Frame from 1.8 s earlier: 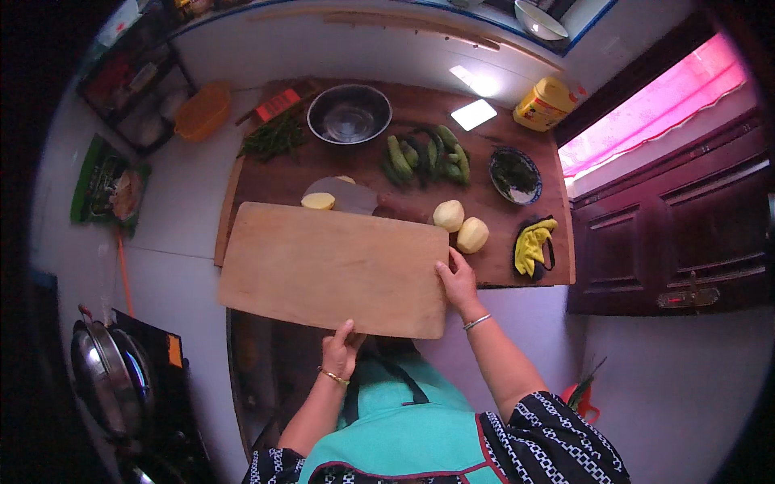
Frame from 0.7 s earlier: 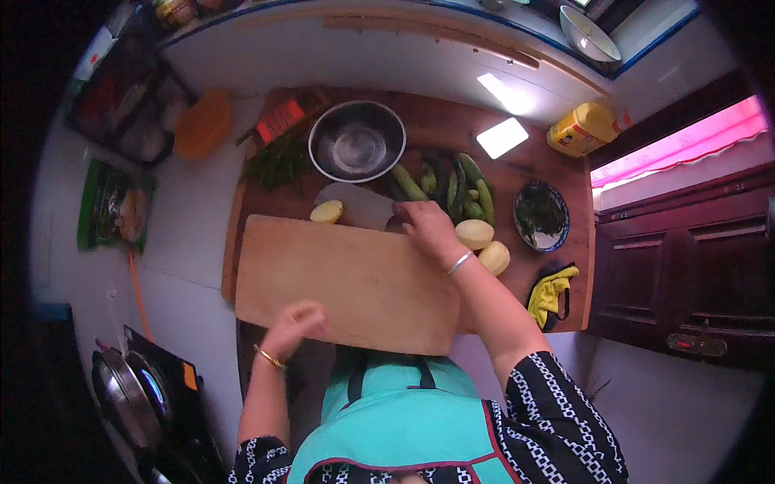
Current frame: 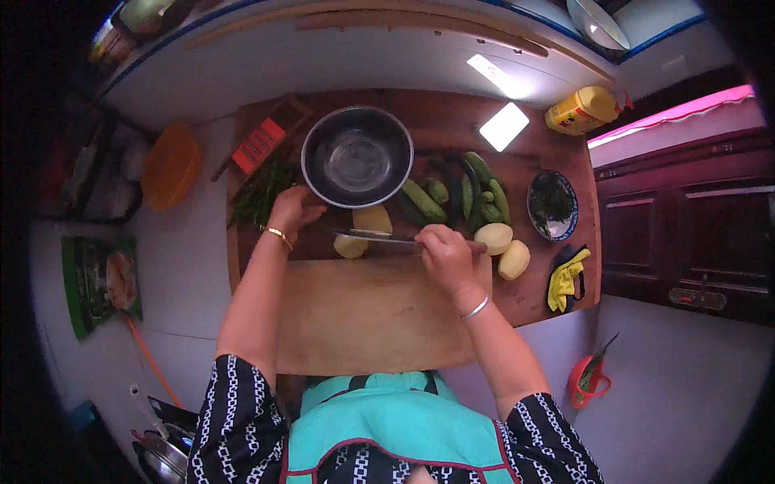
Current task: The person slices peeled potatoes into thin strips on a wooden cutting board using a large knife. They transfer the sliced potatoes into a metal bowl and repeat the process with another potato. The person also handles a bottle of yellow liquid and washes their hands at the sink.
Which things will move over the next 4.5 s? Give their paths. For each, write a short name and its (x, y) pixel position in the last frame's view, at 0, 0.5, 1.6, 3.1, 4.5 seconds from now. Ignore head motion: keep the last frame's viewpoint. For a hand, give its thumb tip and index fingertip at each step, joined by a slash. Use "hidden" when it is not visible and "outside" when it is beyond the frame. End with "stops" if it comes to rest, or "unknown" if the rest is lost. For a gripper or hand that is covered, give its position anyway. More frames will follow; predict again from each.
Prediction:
large cleaver with wooden handle: (394, 238) (418, 275) (413, 268) (427, 234) (386, 260)
metal bowl: (356, 157) (367, 148) (367, 148) (357, 142) (342, 191)
peeled potato: (350, 246) (350, 246) (350, 246) (350, 246) (352, 310)
stack of potato slices: (372, 220) (372, 220) (392, 293) stops
left hand: (311, 194)/(316, 194) (352, 217)/(338, 207) (370, 306)/(382, 294) (353, 194)/(354, 184) (360, 327)/(347, 298)
right hand: (424, 246)/(421, 238) (475, 293)/(474, 285) (456, 294)/(455, 288) (476, 285)/(478, 278) (422, 326)/(427, 317)

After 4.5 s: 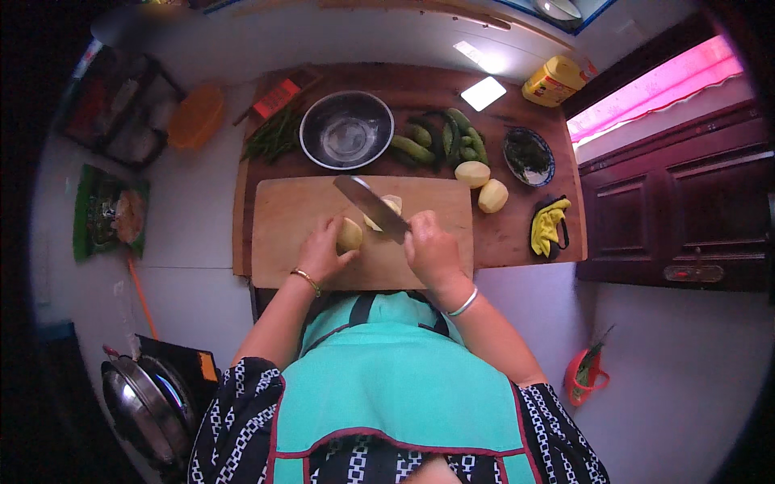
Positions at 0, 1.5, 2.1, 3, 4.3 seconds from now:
large cleaver with wooden handle: (379, 213) (353, 229) (343, 235) stops
left hand: (354, 250)/(344, 221) (351, 262)/(354, 248) (349, 265)/(350, 251) stops
right hand: (410, 234)/(414, 226) (383, 260)/(378, 242) (381, 273)/(373, 254) (381, 263)/(379, 257) (375, 256)/(374, 250)

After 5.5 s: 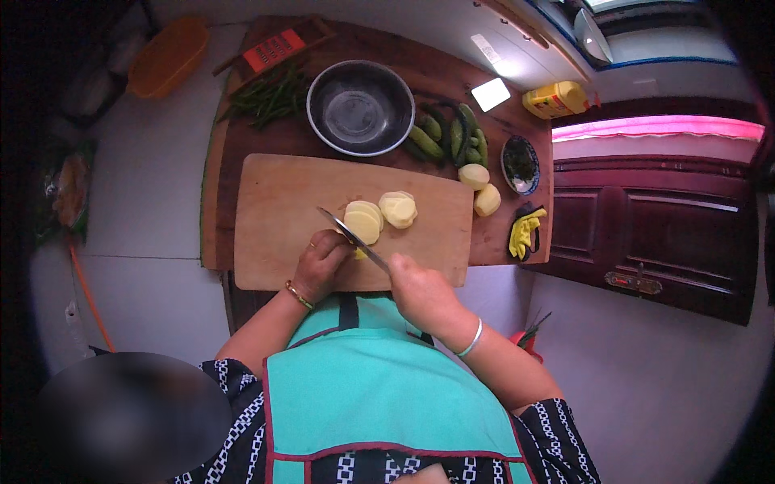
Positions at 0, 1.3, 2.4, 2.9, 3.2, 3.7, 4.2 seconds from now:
large cleaver with wooden handle: (357, 242) (361, 244) (359, 243) (337, 227) (338, 225) (351, 234) (347, 236)
right hand: (396, 276)/(397, 270) (401, 281)/(401, 273) (395, 277)/(395, 269) (366, 261)/(370, 253) (366, 260)/(369, 250) (384, 271)/(385, 260) (381, 271)/(382, 261)

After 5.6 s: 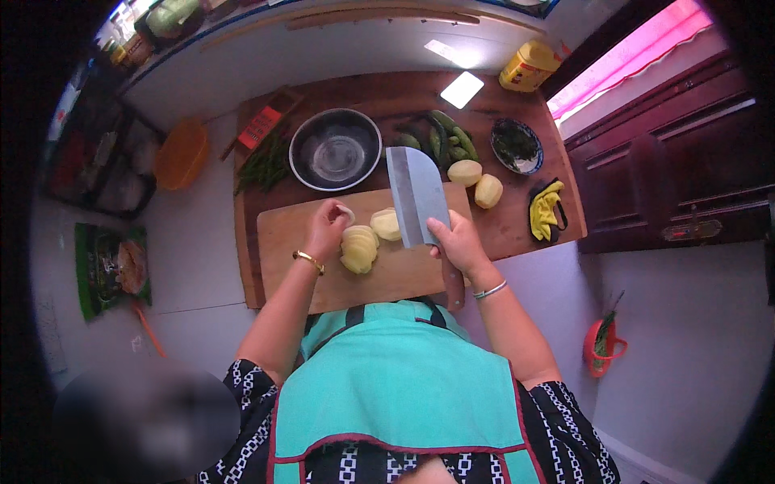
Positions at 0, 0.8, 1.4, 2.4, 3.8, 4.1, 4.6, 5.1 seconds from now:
large cleaver with wooden handle: (421, 206) (433, 200) (395, 203) (384, 211) (383, 215) (379, 214) (382, 217) (386, 218)
stack of potato slices: (386, 224) (393, 224) (401, 227) (398, 235) (399, 230) (398, 229) (401, 224) (400, 222)
left hand: (346, 218)/(346, 210) (383, 238)/(378, 209) (385, 250)/(391, 235) (392, 246)/(399, 232) (389, 244)/(395, 235) (390, 244)/(396, 234) (389, 243)/(394, 232) (385, 248)/(391, 239)
right hand: (430, 221)/(428, 224) (447, 218)/(455, 216) (426, 223)/(427, 220) (420, 233)/(419, 227) (413, 233)/(413, 226) (411, 233)/(411, 226) (412, 238)/(413, 233) (418, 241)/(417, 236)

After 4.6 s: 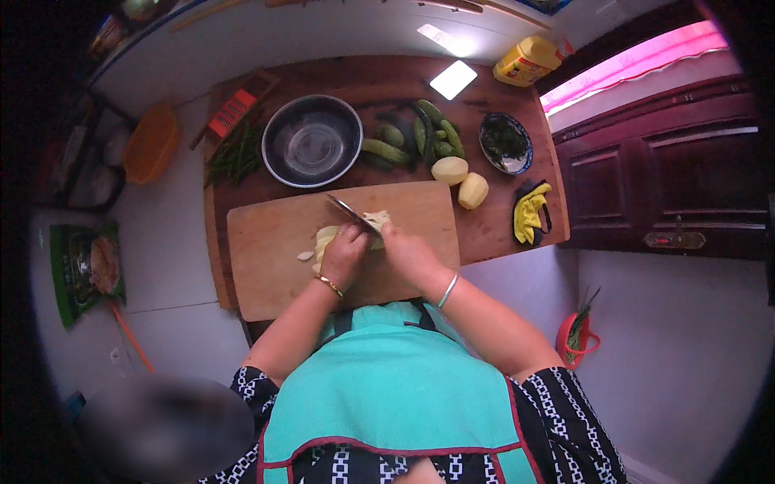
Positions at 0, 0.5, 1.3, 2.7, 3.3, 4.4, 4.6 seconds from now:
large cleaver with wooden handle: (358, 217) (362, 218) (363, 219) (372, 217) (370, 221) (353, 215) (326, 236)
left hand: (364, 243)/(371, 232) (360, 248)/(367, 239) (361, 250)/(367, 242) (362, 250)/(371, 239) (360, 252)/(373, 241) (321, 274)/(320, 265) (320, 284)/(315, 276)
right hand: (389, 240)/(390, 234) (394, 243)/(394, 238) (390, 247)/(391, 241) (400, 246)/(401, 238) (400, 244)/(400, 237) (391, 234)/(387, 225) (372, 247)/(363, 241)

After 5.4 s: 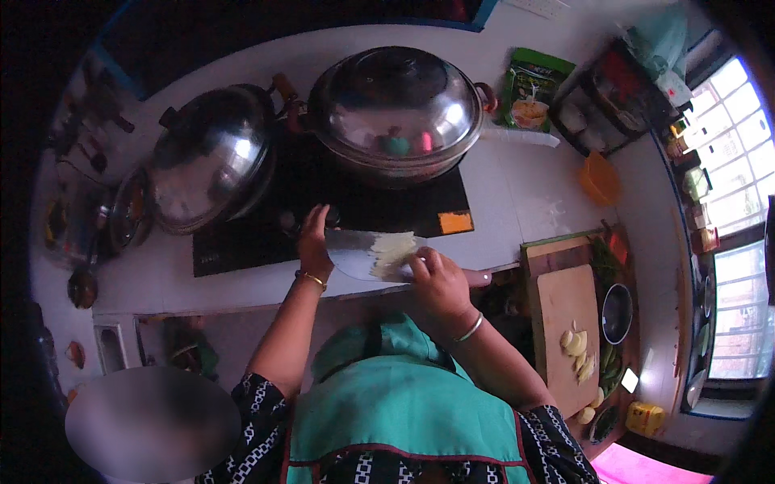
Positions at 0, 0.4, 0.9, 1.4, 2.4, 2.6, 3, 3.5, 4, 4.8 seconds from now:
large cleaver with wooden handle: (385, 258) (390, 256) (405, 268) (400, 268) (571, 343) (622, 381) (596, 382) (587, 388) stops
peeled potato: (573, 342) (573, 342) (573, 342) (573, 342) (573, 342) (573, 342) (573, 342) (573, 342) (573, 342) (513, 364)
stack of potato slices: (585, 367) (585, 367) (585, 367) (585, 367) (585, 367) (585, 367) (558, 393) (561, 403) (568, 409) (588, 409)
left hand: (335, 226)/(328, 205) (340, 220)/(329, 202) (338, 215)/(322, 204) (340, 223)/(328, 200) (524, 322)/(533, 310) (582, 389)/(589, 388) (567, 395)/(574, 394) (555, 405)/(564, 404) stops
right hand: (418, 280)/(415, 258) (418, 283)/(421, 259) (431, 293)/(434, 272) (430, 291)/(427, 273) (571, 376)/(581, 365) (607, 417)/(618, 406) (587, 417)/(588, 413) (577, 427)/(583, 418) (569, 434)/(574, 427) (571, 430)/(574, 425)

